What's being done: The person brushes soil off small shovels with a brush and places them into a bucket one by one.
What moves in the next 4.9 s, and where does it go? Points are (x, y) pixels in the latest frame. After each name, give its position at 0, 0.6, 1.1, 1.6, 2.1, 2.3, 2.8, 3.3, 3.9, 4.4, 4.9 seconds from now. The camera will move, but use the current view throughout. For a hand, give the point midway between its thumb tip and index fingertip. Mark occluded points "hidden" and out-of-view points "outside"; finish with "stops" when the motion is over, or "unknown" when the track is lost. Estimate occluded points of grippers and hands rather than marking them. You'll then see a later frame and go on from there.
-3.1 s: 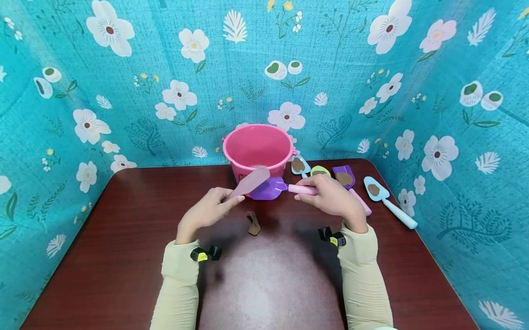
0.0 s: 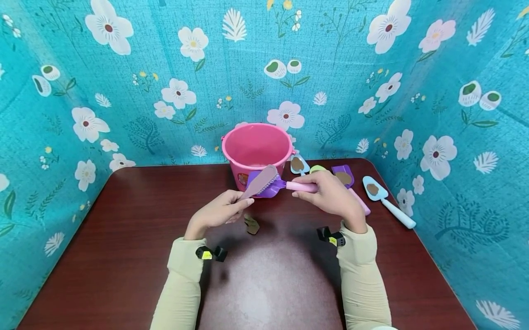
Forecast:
mauve cleaning brush: (255, 187) (239, 183) (254, 185) (243, 183) (238, 180) (247, 182) (250, 184) (240, 181) (251, 183) (241, 181) (255, 185)
left hand: (250, 209) (237, 205) (249, 208) (242, 204) (238, 203) (245, 205) (246, 206) (238, 203) (250, 205) (241, 202) (252, 207)

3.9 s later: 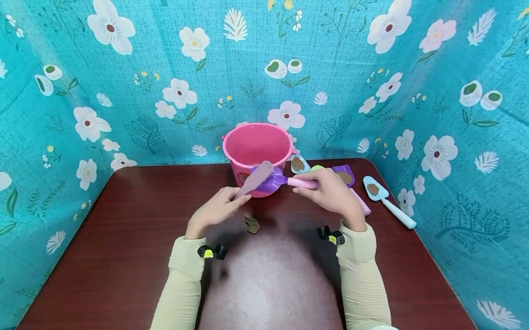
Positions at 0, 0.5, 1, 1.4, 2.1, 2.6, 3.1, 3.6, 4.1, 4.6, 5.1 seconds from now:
mauve cleaning brush: (251, 182) (242, 180) (255, 185) (241, 180) (259, 186) (246, 182) (225, 173) (211, 170) (220, 171) (223, 172) (236, 174)
purple shovel with pink handle: (286, 181) (288, 179) (281, 184) (285, 181) (283, 184) (286, 182) (291, 169) (264, 142) (260, 160) (260, 161) (265, 160)
left hand: (250, 204) (241, 202) (253, 206) (240, 202) (256, 208) (244, 203) (228, 194) (216, 191) (223, 191) (228, 192) (240, 195)
right hand: (298, 185) (302, 185) (294, 188) (299, 186) (296, 187) (301, 186) (307, 175) (278, 148) (268, 160) (269, 157) (307, 142)

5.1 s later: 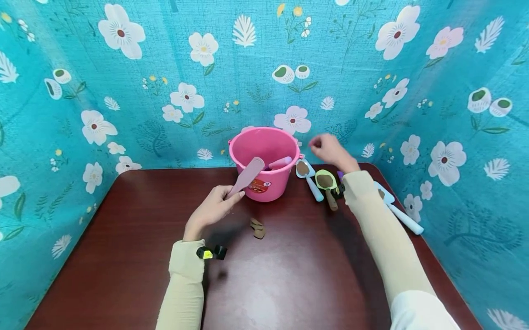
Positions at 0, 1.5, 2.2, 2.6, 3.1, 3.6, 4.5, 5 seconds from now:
mauve cleaning brush: (244, 179) (254, 184) (275, 202) (272, 201) (264, 202) (257, 201) (237, 193) (274, 203)
small light blue trowel: (309, 180) (314, 195) (291, 199) (293, 195) (291, 197) (290, 196) (296, 196) (298, 194)
left hand: (247, 200) (253, 206) (269, 221) (267, 221) (259, 221) (252, 221) (235, 212) (267, 221)
right hand: (314, 147) (330, 199) (305, 204) (306, 203) (303, 204) (303, 204) (309, 205) (309, 203)

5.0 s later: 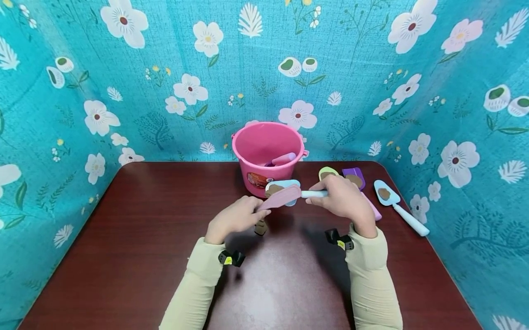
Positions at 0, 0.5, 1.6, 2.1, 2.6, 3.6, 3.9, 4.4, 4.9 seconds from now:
mauve cleaning brush: (276, 200) (258, 197) (265, 194) (260, 192) (277, 197) (262, 191) (275, 196) (264, 194) (253, 191)
left hand: (268, 218) (254, 214) (263, 213) (256, 210) (271, 218) (257, 212) (267, 217) (259, 214) (247, 210)

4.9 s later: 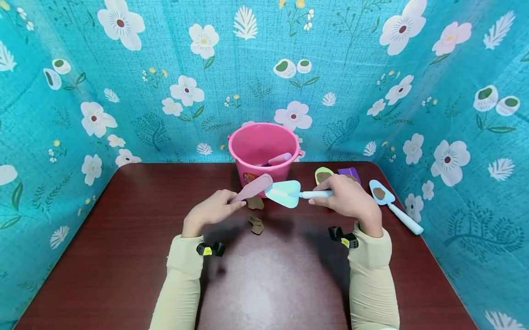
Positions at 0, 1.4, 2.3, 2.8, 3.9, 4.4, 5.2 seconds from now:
mauve cleaning brush: (249, 191) (257, 191) (275, 196) (273, 199) (253, 191) (266, 193) (265, 195)
left hand: (243, 210) (252, 211) (269, 217) (267, 219) (249, 211) (263, 213) (261, 214)

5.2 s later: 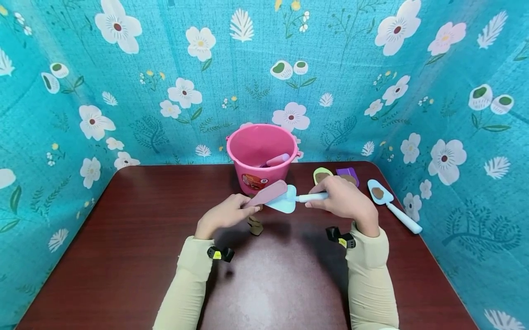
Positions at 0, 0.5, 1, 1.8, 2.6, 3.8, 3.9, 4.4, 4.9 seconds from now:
mauve cleaning brush: (263, 196) (253, 190) (275, 198) (241, 189) (249, 182) (274, 192) (272, 192) (257, 189) (253, 186)
small light blue trowel: (298, 198) (299, 196) (298, 197) (300, 191) (293, 190) (292, 191) (291, 191) (296, 189) (297, 187)
left hand: (260, 215) (250, 210) (268, 217) (238, 208) (245, 204) (267, 214) (266, 213) (260, 209) (253, 207)

